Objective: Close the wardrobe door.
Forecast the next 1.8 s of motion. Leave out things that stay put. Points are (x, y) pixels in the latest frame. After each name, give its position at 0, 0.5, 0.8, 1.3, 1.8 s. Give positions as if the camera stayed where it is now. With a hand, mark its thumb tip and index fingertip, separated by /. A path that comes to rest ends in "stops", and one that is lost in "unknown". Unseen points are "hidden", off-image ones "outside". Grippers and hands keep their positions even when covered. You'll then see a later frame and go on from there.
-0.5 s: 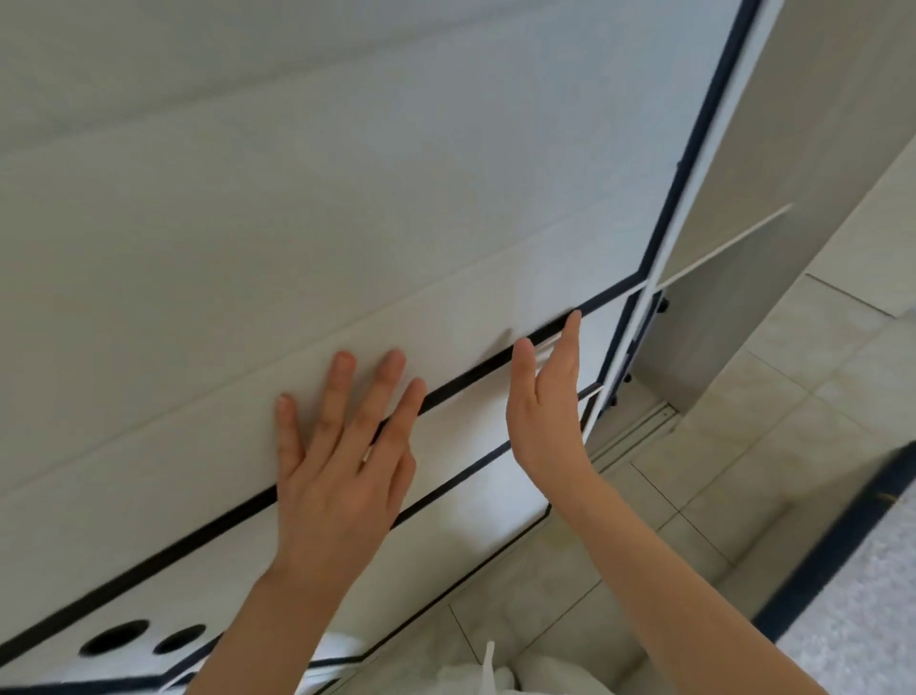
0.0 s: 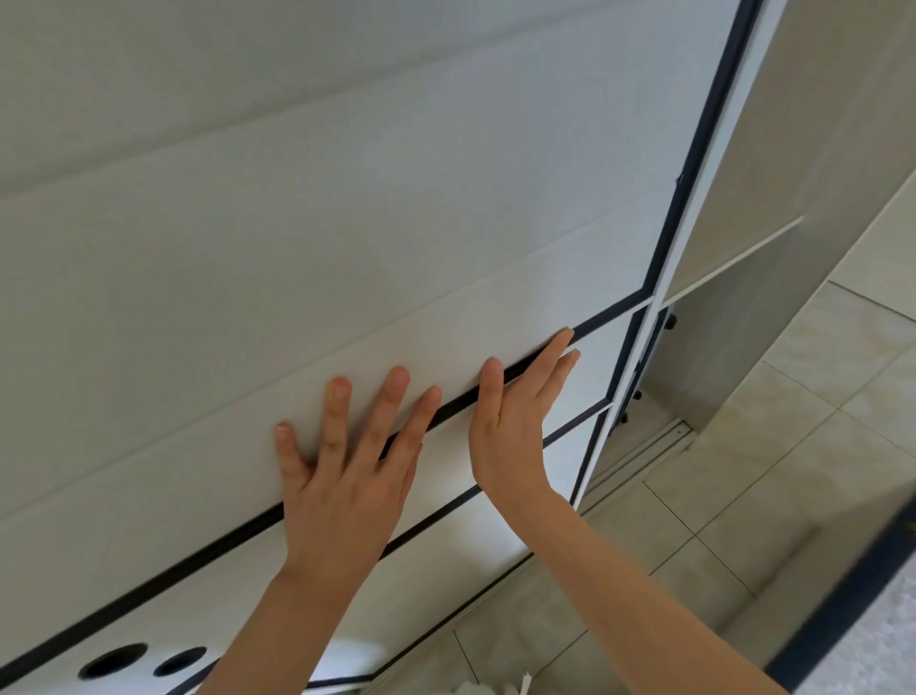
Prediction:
white sliding wardrobe door with black trim: (372, 272) (493, 226) (569, 195) (671, 152) (734, 122)
left hand: (413, 436)/(423, 388) (522, 382)/(545, 329) (583, 341)/(629, 282) (711, 256)/(743, 212) (777, 219)/(817, 163)
right hand: (493, 358)/(564, 329) (599, 298)/(647, 276) (667, 261)/(711, 240) (776, 200)/(808, 182) (838, 166)/(864, 151)

